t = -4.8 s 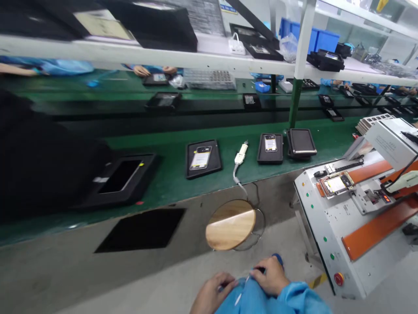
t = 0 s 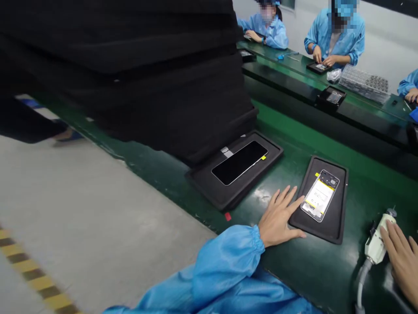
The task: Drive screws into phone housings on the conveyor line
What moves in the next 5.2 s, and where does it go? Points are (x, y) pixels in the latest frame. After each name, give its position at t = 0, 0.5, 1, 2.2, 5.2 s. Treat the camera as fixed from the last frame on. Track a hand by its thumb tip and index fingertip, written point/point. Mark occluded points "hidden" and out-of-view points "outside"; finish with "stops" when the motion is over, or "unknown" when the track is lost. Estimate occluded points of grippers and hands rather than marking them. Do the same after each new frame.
white electric screwdriver: (380, 238) (376, 246) (399, 231) hidden hidden
black foam tray: (321, 200) (321, 200) (321, 200) (321, 200) (253, 184)
open-backed phone with white battery: (320, 194) (320, 194) (320, 194) (320, 194) (244, 178)
left hand: (305, 240)/(304, 197) (304, 237)/(307, 202) (305, 237)/(309, 207) (304, 236)/(309, 208) (198, 184)/(208, 181)
right hand: (399, 256)/(378, 228) (384, 230)/(373, 220) (371, 216)/(385, 203) unknown

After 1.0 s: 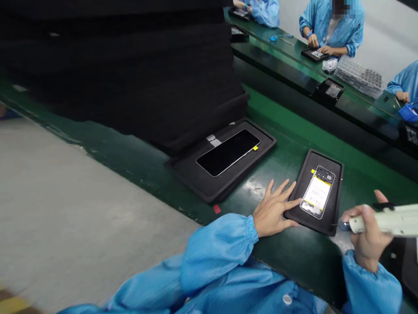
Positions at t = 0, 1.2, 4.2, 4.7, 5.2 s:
white electric screwdriver: (389, 222) hidden hidden (362, 206) (362, 206)
black foam tray: (317, 192) (317, 192) (245, 176) hidden hidden
open-backed phone with white battery: (317, 192) (317, 192) (234, 169) hidden hidden
left hand: (297, 229)/(302, 200) (296, 228)/(302, 201) (181, 175)/(192, 172) (286, 181)/(283, 171) (343, 242)/(339, 213)

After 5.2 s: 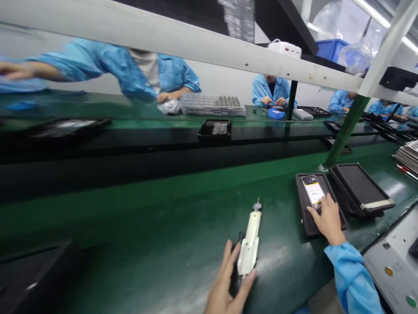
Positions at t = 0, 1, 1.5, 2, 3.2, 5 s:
black foam tray: (319, 203) (319, 203) (319, 203) (319, 203) (315, 198) (194, 264)
open-backed phone with white battery: (314, 192) (304, 209) (298, 218) (298, 215) outside hidden
open-backed phone with white battery: hidden outside hidden hidden (314, 195) (191, 258)
right hand: (313, 207)/(323, 199) outside unknown

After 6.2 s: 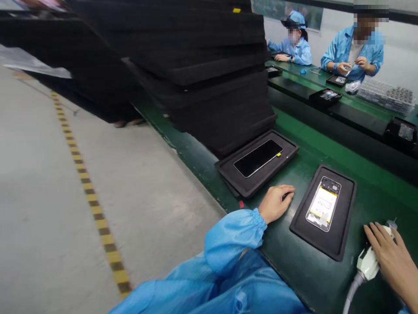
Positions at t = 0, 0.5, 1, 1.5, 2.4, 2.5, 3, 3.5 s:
open-backed phone with white battery: (323, 203) (328, 196) (328, 205) (324, 207) hidden hidden hidden hidden
left hand: (291, 193)/(296, 191) (337, 218)/(336, 190) (325, 197)/(326, 179) (299, 196)/(302, 189) (283, 209)/(289, 191) (307, 214)/(315, 196) (342, 220)/(349, 204) (343, 219)/(348, 202)
right hand: (381, 249)/(363, 226) (391, 253)/(382, 230) (397, 259)/(401, 235) (338, 220)/(350, 213) (299, 185)/(306, 181) (321, 185)/(326, 180) outside outside

